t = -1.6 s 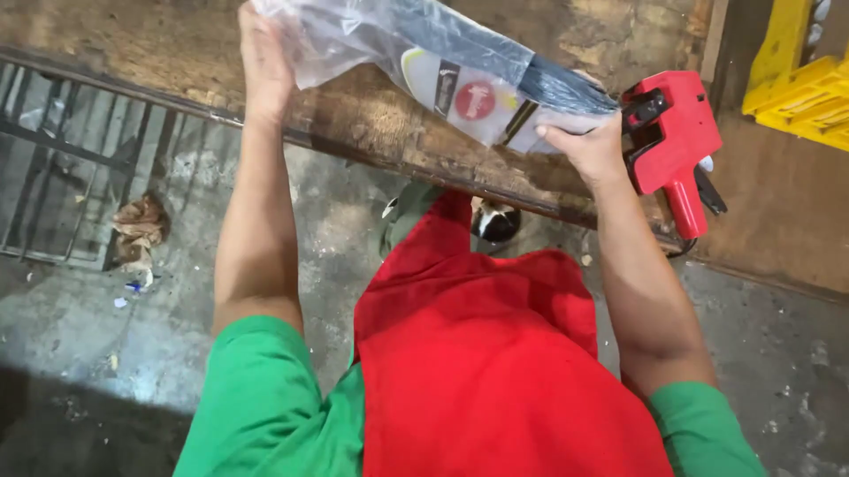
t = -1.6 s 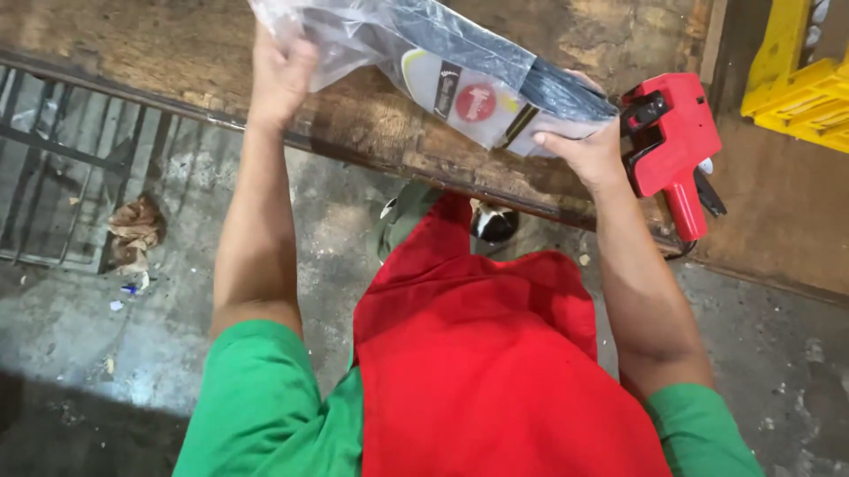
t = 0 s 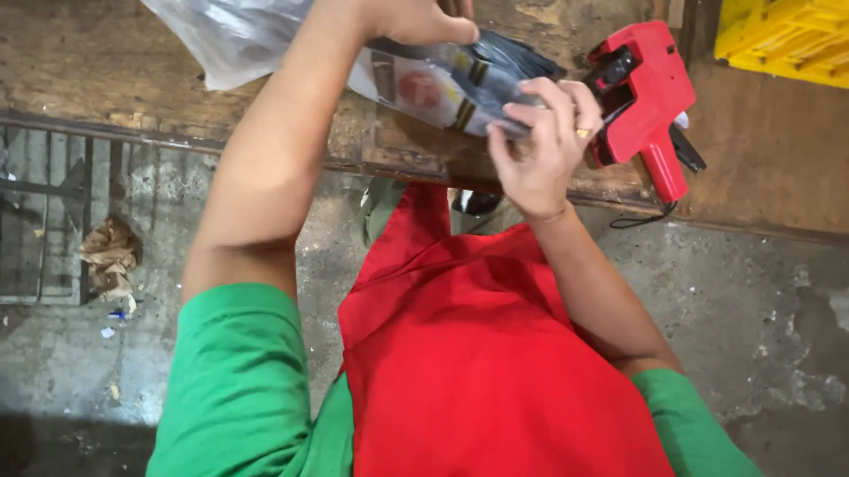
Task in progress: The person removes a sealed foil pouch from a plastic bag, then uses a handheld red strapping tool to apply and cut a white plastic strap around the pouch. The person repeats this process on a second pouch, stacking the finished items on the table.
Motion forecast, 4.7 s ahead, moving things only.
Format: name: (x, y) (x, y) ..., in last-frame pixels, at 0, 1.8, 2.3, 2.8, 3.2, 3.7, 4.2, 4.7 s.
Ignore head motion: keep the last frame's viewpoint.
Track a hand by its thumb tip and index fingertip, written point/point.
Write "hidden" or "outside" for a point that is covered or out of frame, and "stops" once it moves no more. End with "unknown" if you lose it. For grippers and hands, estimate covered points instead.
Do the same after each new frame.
clear plastic bag: (252, 37) (226, 69) (246, 65) (282, 58) (302, 63) (306, 69) (231, 69) (248, 60)
stack of printed foil pouches: (451, 82) (537, 39) (457, 68) (484, 76) (484, 76) (484, 76) (484, 76) (498, 81)
left hand: (473, 31)/(466, 29) (139, 35)/(122, 38) unknown
right hand: (492, 126)/(513, 109) (604, 9)/outside (479, 15)/outside (453, 20)/(451, 19) (440, 49)/(447, 26) (425, 52)/(425, 54) (552, 77)/(545, 83) (535, 64)/(540, 50)

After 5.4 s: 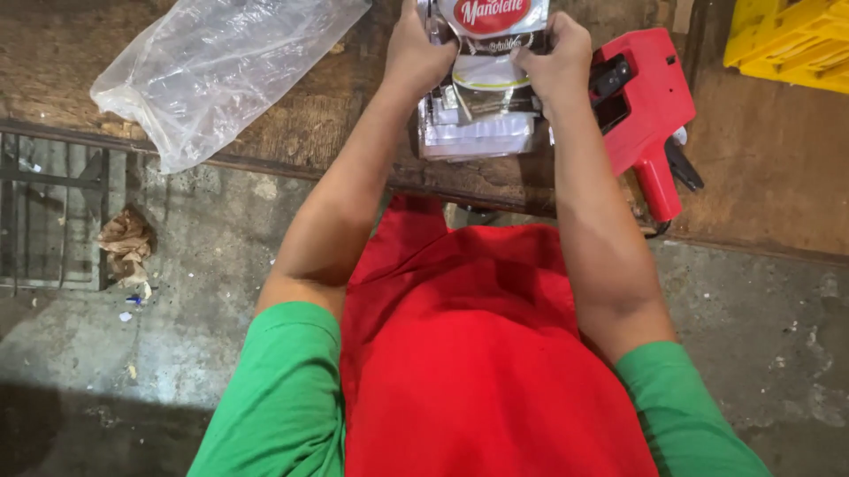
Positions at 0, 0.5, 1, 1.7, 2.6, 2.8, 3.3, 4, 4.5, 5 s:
stack of printed foil pouches: (486, 66) (487, 63) (459, 101) (491, 104) (448, 113) (435, 117) (432, 110) (446, 107) (450, 106) (453, 102)
red handheld label gun: (645, 106) (645, 106) (645, 106) (645, 106) (623, 108) (660, 119) (619, 141) (639, 156) (639, 156) (611, 138)
left hand: (456, 39)/(428, 0) (451, 30)/(445, 20) (449, 60)/(443, 29) (439, 148)/(400, 84) (457, 136)/(455, 104) (452, 120)/(468, 96) (494, 141)/(487, 120) (487, 135)/(483, 115) (473, 107)/(487, 95) (488, 145)/(487, 96)
right hand: (514, 53)/(530, 39) (523, 37)/(524, 25) outside (531, 85)/(531, 72) (619, 161)/(654, 136) (662, 167)/(646, 134) (599, 191)/(594, 176) (638, 207)/(634, 193) (614, 206)/(608, 189) (621, 187)/(615, 177)

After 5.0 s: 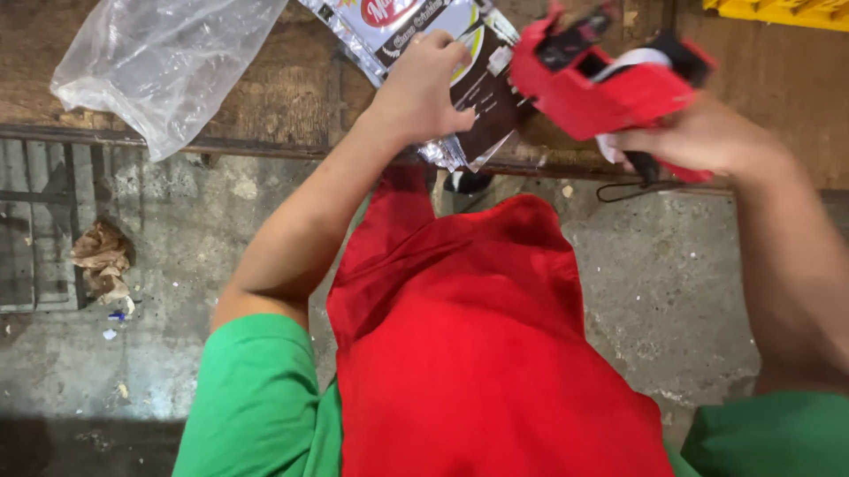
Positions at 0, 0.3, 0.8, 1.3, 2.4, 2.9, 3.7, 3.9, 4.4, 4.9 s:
stack of printed foil pouches: (424, 56) (433, 61) (434, 65) (434, 59) (428, 66) (432, 64) (433, 65) stops
red handheld label gun: (604, 90) (661, 102) (633, 108) (625, 90) (661, 106) (573, 101) (642, 110) (587, 93) (652, 119) (642, 121)
left hand: (471, 114)/(465, 60) (460, 78)/(455, 65) (451, 55)/(437, 68) (462, 87)/(447, 72) (450, 79)/(441, 81) (453, 73)/(457, 49) (461, 68)/(449, 67) (457, 68)/(445, 65) (472, 113)/(464, 85) (459, 77)/(448, 77)
right hand: (614, 147)/(606, 137) (630, 166)/(621, 160) (607, 170)/(602, 165) (594, 152)/(595, 142) (619, 165)/(611, 160) (565, 163)/(571, 125) (602, 170)/(600, 166) (567, 152)/(578, 120) (617, 183)/(613, 185) (607, 183)/(604, 178)

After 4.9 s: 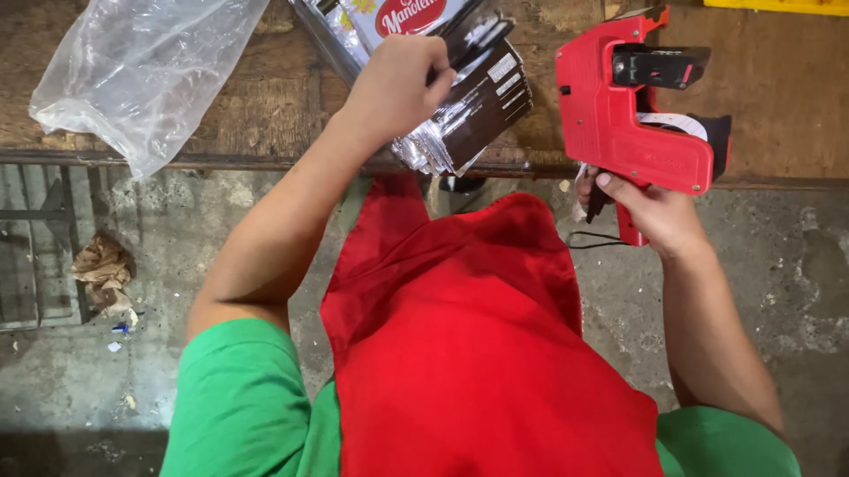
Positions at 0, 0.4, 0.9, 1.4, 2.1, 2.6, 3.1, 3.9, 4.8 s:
stack of printed foil pouches: (424, 66) (418, 65) (414, 65) (415, 62) (423, 76) (415, 70) (413, 72) (418, 76) (406, 72)
red handheld label gun: (630, 117) (625, 114) (591, 93) (615, 89) (638, 108) (599, 105) (575, 115) (612, 116) (567, 103)
left hand: (447, 74)/(437, 74) (443, 64)/(431, 68) (433, 61)/(451, 38) (455, 99)/(447, 88) (457, 107)/(453, 100) (443, 84)/(419, 81) (438, 106)/(454, 95) (447, 69)/(405, 86) (430, 79)/(454, 53)
right hand: (602, 178)/(599, 173) (595, 177)/(593, 172) (573, 153)/(574, 146) (607, 149)/(600, 144) (607, 168)/(600, 161) (579, 168)/(579, 159) (588, 177)/(588, 135) (594, 174)/(589, 162) (559, 163)/(568, 132)

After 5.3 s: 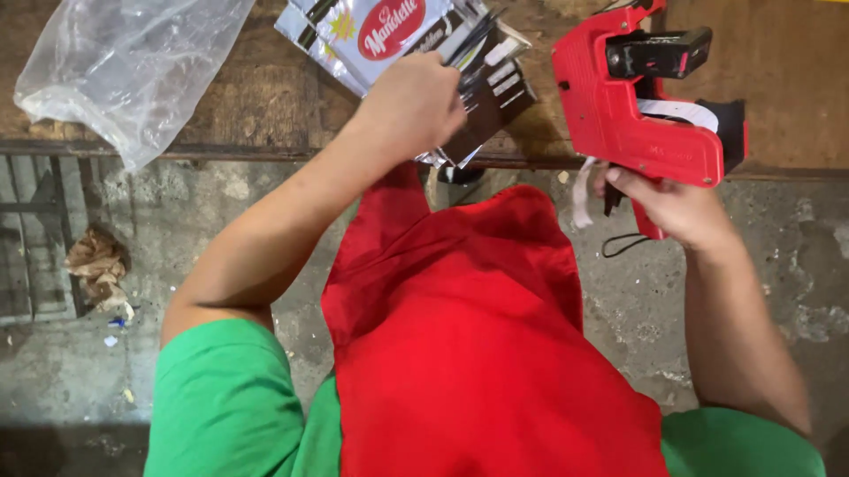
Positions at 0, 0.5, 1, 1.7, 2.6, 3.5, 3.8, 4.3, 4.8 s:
red handheld label gun: (633, 113) (609, 106) (583, 111) (625, 104) (590, 102) (569, 41) (544, 36) (615, 51) (568, 43)
left hand: (457, 104)/(441, 96) (449, 80)/(425, 83) (456, 110)/(457, 92) (460, 72)/(426, 69) (445, 63)/(436, 66) (438, 58)/(446, 46) (449, 80)/(436, 44) (439, 47)/(437, 36) (427, 41)/(445, 19)
right hand: (612, 176)/(606, 168) (592, 168)/(590, 152) (589, 174)/(587, 137) (603, 168)/(598, 158) (565, 169)/(544, 149) (572, 107)/(575, 52) (564, 92)/(561, 72) (603, 115)/(596, 103) (580, 103)/(576, 87)

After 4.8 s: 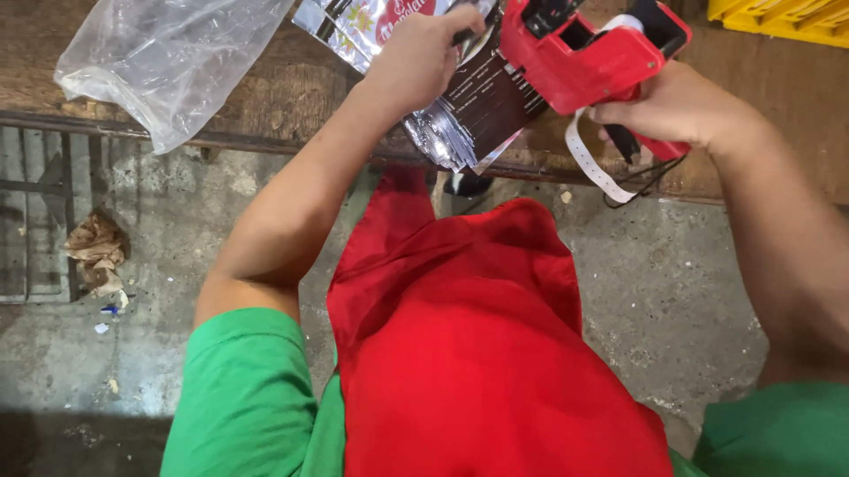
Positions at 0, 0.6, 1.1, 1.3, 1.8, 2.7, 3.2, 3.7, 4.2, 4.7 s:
red handheld label gun: (586, 60) (662, 84) (635, 88) (638, 87) (583, 84) (579, 107) (672, 121) (640, 121) (575, 105) (656, 119)
left hand: (451, 51)/(470, 31) (472, 95)/(456, 76) (467, 58)/(437, 63) (471, 47)/(434, 60) (464, 64)/(467, 61) (463, 85)/(476, 74) (474, 116)/(462, 83) (449, 97)/(486, 71) (472, 122)/(461, 85) (469, 78)/(455, 81)
right hand: (596, 117)/(592, 102) (639, 144)/(632, 127) (616, 150)/(608, 131) (617, 147)/(611, 129) (583, 144)/(582, 115) (583, 166)/(583, 126) (644, 178)/(639, 165) (617, 181)/(611, 171) (576, 163)/(575, 134) (629, 178)/(626, 169)

